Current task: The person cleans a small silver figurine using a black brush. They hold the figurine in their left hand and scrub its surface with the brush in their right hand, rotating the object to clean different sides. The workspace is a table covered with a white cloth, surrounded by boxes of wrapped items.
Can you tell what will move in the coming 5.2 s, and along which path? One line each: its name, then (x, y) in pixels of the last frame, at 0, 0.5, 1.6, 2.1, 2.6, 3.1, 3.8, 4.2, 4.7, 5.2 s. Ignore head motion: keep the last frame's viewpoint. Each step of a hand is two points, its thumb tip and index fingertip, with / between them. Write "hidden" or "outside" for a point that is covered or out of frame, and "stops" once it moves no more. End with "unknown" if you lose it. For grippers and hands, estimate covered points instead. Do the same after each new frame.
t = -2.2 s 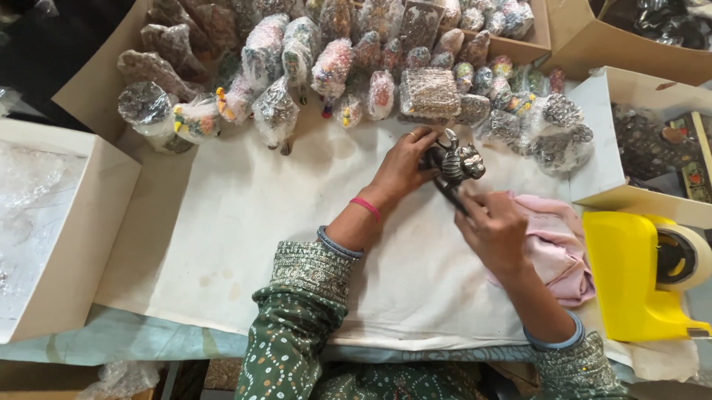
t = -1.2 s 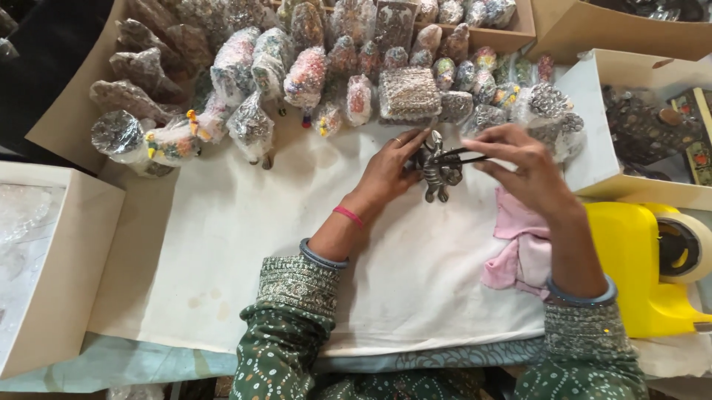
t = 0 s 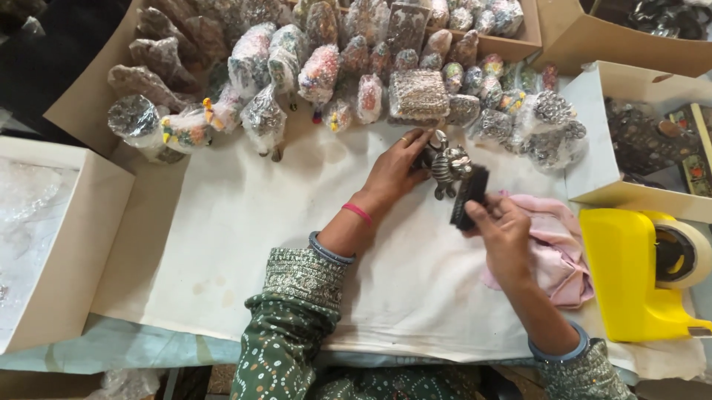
silver lion figurine: (446, 163) (446, 161) (447, 162) (449, 161) (454, 159) (460, 157) (462, 156) (461, 158) (460, 165) (457, 158)
black brush: (469, 198) (446, 220) (506, 190) (488, 197) (488, 196) (491, 194) (473, 203) (523, 182) (520, 162) (517, 160)
left hand: (426, 176)/(432, 128) (428, 176)/(431, 129) (434, 170)/(424, 135) (438, 174)/(430, 142) (437, 168)/(439, 148) (435, 155)/(442, 142) (434, 154)/(442, 138) (433, 154)/(441, 141) stops
right hand: (468, 204)/(466, 196) (445, 241)/(461, 215) (504, 203)/(515, 185) (490, 201)/(488, 197) (489, 200)/(487, 194) (494, 198)/(492, 189) (483, 204)/(480, 196) (519, 194)/(536, 177) (530, 181)/(534, 149) (519, 181)/(531, 150)

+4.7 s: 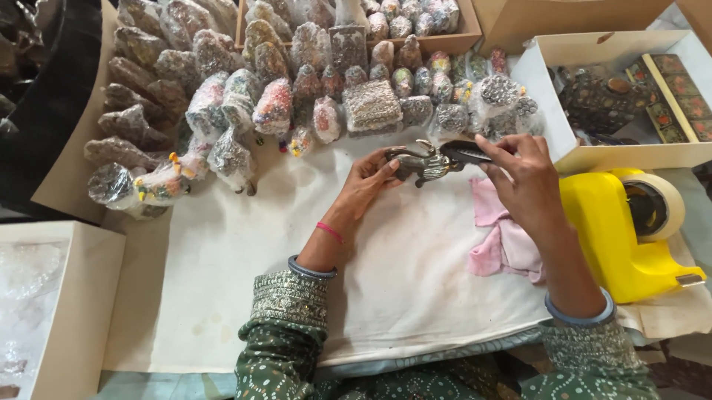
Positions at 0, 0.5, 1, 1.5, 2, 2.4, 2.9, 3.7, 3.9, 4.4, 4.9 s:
black brush: (468, 152) (467, 150) (434, 171) (434, 180) (433, 176) (422, 186) (435, 179) (438, 183) (454, 163) (432, 171) (427, 180)
left hand: (394, 162)/(402, 149) (395, 160)/(402, 149) (405, 174)/(407, 149) (409, 177)/(404, 150) (410, 181)/(403, 149) (406, 181)/(401, 150) (410, 183)/(404, 151) (418, 187)/(413, 157) (417, 187)/(418, 153) (418, 188)/(418, 153) (415, 185)/(412, 153)
right hand: (482, 168)/(476, 137) (474, 169)/(475, 139) (442, 186)/(436, 164) (444, 188)/(442, 169) (441, 183)/(441, 164) (434, 196)/(432, 177) (431, 190)/(443, 171) (438, 190)/(442, 166) (465, 177)/(465, 152) (432, 194)/(440, 162) (430, 198)/(438, 170)

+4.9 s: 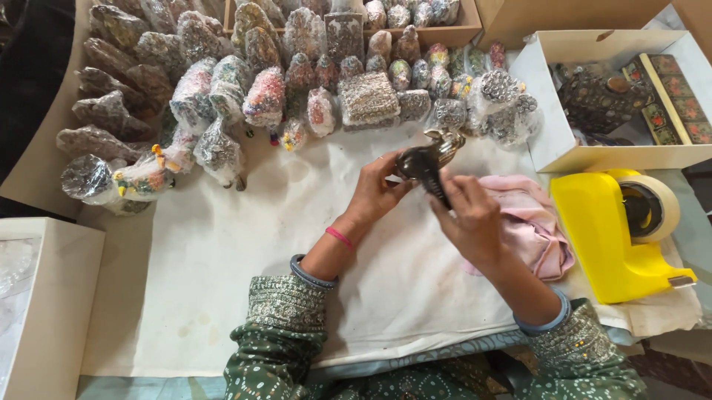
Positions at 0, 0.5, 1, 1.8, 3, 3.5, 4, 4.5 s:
silver lion figurine: (429, 156) (422, 155) (424, 159) (411, 152) (406, 152) (413, 158) (404, 163) (415, 161)
black brush: (431, 179) (442, 189) (483, 151) (437, 181) (458, 175) (440, 190) (449, 186) (455, 180)
left hand: (416, 183)/(414, 150) (415, 179)/(410, 150) (411, 182)/(409, 151) (405, 168)/(404, 149) (408, 175)/(401, 152) (402, 183)/(403, 156) (400, 183)/(392, 163) (401, 182)/(392, 116)
right hand: (432, 197)/(442, 169) (438, 193)/(448, 168) (477, 167)/(497, 139) (443, 194)/(448, 178) (461, 182)/(466, 170) (442, 195)/(449, 182) (450, 196)/(458, 181) (452, 190)/(463, 173)

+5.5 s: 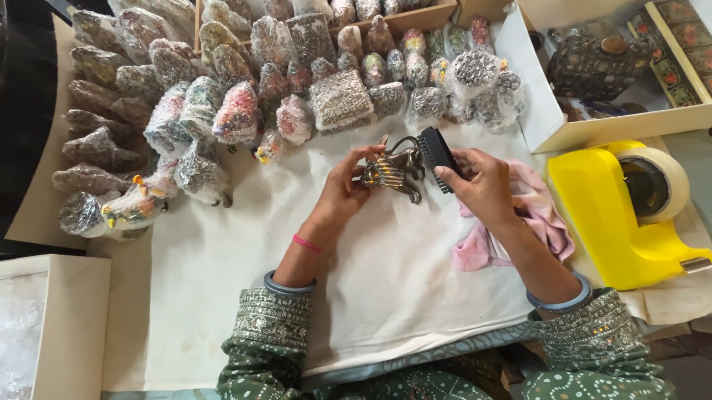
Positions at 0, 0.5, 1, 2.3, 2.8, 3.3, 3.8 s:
silver lion figurine: (392, 169) (387, 166) (381, 177) (373, 170) (371, 164) (375, 163) (379, 165)
black brush: (438, 159) (444, 155) (419, 180) (413, 199) (402, 198) (400, 203) (401, 187)
left hand: (373, 189)/(377, 157) (363, 185)/(361, 141) (352, 184)/(350, 145) (347, 177)/(344, 144) (346, 168)/(348, 142) (354, 166)/(357, 142) (352, 158)/(364, 145)
right hand: (438, 169)/(445, 154) (445, 165)/(450, 150) (422, 189)/(423, 171) (419, 207)/(418, 187) (406, 213)/(410, 188) (403, 219)/(414, 204) (406, 202)/(416, 190)

